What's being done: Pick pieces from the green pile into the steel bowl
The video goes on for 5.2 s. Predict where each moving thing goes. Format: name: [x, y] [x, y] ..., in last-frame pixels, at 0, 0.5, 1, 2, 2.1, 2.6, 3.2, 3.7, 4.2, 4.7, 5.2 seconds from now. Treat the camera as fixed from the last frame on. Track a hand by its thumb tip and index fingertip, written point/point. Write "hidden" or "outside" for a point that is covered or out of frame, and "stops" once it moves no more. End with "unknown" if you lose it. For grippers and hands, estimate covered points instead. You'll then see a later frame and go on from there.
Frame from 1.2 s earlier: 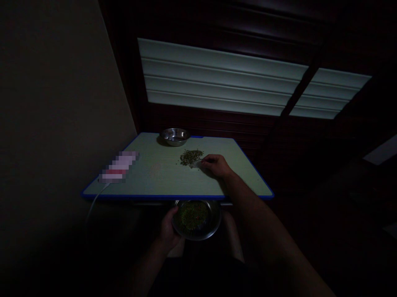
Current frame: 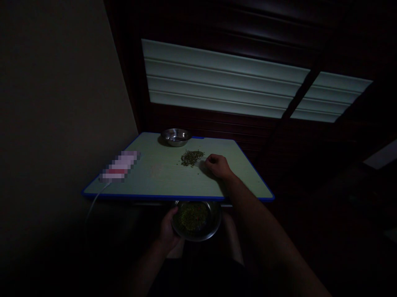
clear plastic scraper: [202, 163] [199, 164] [197, 165] [200, 164] [199, 164] [197, 161] [192, 164] [191, 171] [199, 166] [193, 173] [187, 183]
small bunch of green beans: hidden hidden hidden hidden hidden hidden [189, 169] [191, 175] [195, 178] [196, 180] [195, 189]
right hand: [206, 162]/[206, 165] [203, 163]/[203, 165] [201, 163]/[200, 165] [203, 163]/[204, 166] [203, 163]/[203, 166] [200, 162]/[200, 164] [196, 164]/[196, 165] [196, 170]/[197, 170] [204, 168]/[205, 165] [198, 176]/[200, 171] [194, 185]/[193, 180]

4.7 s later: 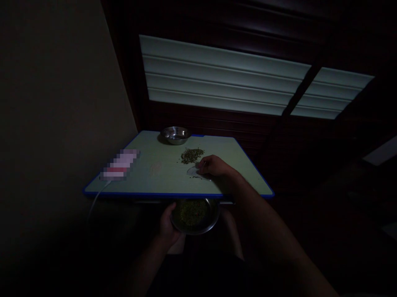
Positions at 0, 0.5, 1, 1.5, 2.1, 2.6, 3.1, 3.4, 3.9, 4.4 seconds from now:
clear plastic scraper: [194, 171] [188, 180] [187, 185] [187, 188] [204, 152] [207, 157] [203, 158] [202, 160] [198, 168] [184, 172]
small bunch of green beans: [196, 177] [195, 187] [194, 193] hidden hidden hidden hidden hidden hidden hidden
right hand: [198, 174]/[200, 169] [194, 183]/[194, 178] [193, 189]/[193, 183] [195, 190]/[194, 184] [207, 155]/[206, 153] [211, 156]/[210, 156] [208, 159]/[207, 160] [206, 161]/[206, 163] [200, 169]/[204, 171] [185, 172]/[190, 173]

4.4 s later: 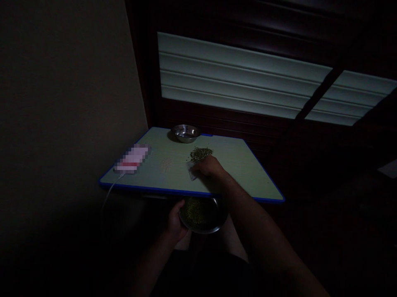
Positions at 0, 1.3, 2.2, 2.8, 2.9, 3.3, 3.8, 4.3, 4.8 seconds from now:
clear plastic scraper: [192, 170] [202, 152] [212, 154] [210, 155] [210, 156] [211, 156] [211, 158] [209, 159] [209, 162]
right hand: [194, 170]/[198, 172] [202, 155]/[209, 156] [218, 157]/[217, 155] [215, 158]/[214, 157] [214, 158]/[214, 158] [215, 156]/[217, 156] [215, 159]/[215, 159] [214, 160]/[214, 160] [212, 161]/[214, 161]

